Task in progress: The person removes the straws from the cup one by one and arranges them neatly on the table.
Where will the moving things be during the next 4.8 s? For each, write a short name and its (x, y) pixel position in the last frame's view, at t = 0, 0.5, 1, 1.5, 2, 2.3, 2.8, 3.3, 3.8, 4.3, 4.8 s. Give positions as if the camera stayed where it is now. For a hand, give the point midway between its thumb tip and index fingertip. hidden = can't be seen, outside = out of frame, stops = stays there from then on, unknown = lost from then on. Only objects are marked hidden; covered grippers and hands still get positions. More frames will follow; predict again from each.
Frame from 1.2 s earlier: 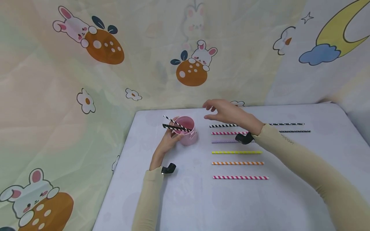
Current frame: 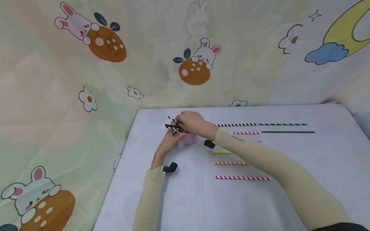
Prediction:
white straw with thin black stripes: (176, 122) (176, 123) (176, 121) (175, 113) (185, 105) (205, 105) (242, 110) (269, 126) (285, 140) (291, 140) (290, 140)
right hand: (179, 123) (178, 123) (179, 123) (175, 116) (187, 109) (205, 110) (244, 114) (267, 132) (283, 144) (292, 143) (290, 143)

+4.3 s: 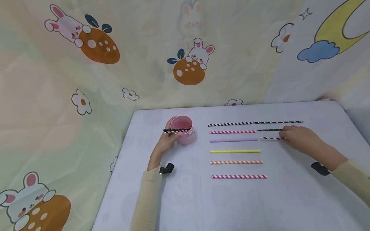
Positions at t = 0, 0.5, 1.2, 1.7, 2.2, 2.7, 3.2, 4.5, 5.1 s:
white straw with thin black stripes: (283, 139) (281, 139) (281, 139) (281, 139) (275, 141) stops
right hand: (287, 141) (285, 140) (285, 140) (286, 140) (282, 138) (269, 137) (245, 133) (187, 126) (175, 128)

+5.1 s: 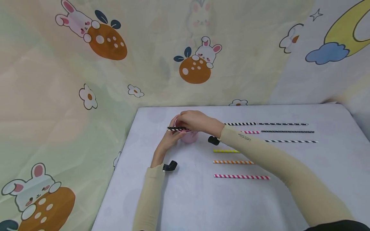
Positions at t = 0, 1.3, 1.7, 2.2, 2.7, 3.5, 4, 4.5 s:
black straw with small white pattern: (180, 128) (180, 124) (182, 120) (185, 115) (196, 110) (227, 115) (248, 122) (267, 130)
right hand: (180, 127) (179, 127) (180, 122) (183, 116) (193, 113) (225, 119) (245, 125) (264, 134)

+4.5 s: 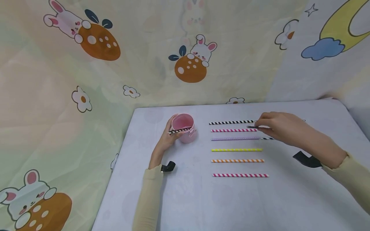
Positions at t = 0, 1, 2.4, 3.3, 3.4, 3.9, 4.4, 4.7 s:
black straw with small white pattern: (264, 128) (289, 143) (289, 148) stops
right hand: (261, 132) (291, 146) (294, 149) (295, 150) (295, 149) (288, 145) (276, 138) (268, 134)

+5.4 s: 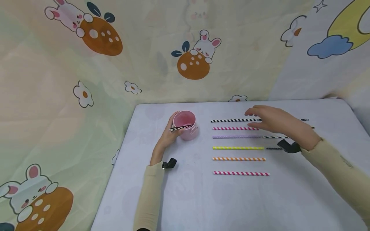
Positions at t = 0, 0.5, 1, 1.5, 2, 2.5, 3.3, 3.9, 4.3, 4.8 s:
plain black straw: (182, 127) (182, 127) (182, 127) (182, 127) (179, 126) (179, 126) (179, 125) (180, 119) (186, 114) (208, 110)
right hand: (249, 123) (228, 119) (206, 120) (185, 124) (180, 127) (179, 126) (178, 126) (178, 120) (185, 117) (204, 114)

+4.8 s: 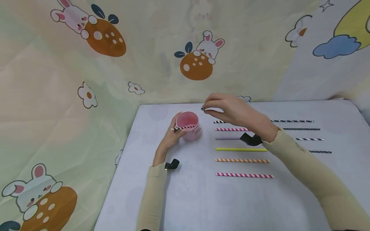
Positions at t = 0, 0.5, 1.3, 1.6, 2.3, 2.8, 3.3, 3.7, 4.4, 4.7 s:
plain black straw: (210, 111) (242, 117) (288, 131) (298, 151) (306, 163) stops
right hand: (207, 115) (240, 121) (287, 136) (297, 153) (309, 165) (308, 163) (308, 163) (307, 162) (287, 137) (271, 127)

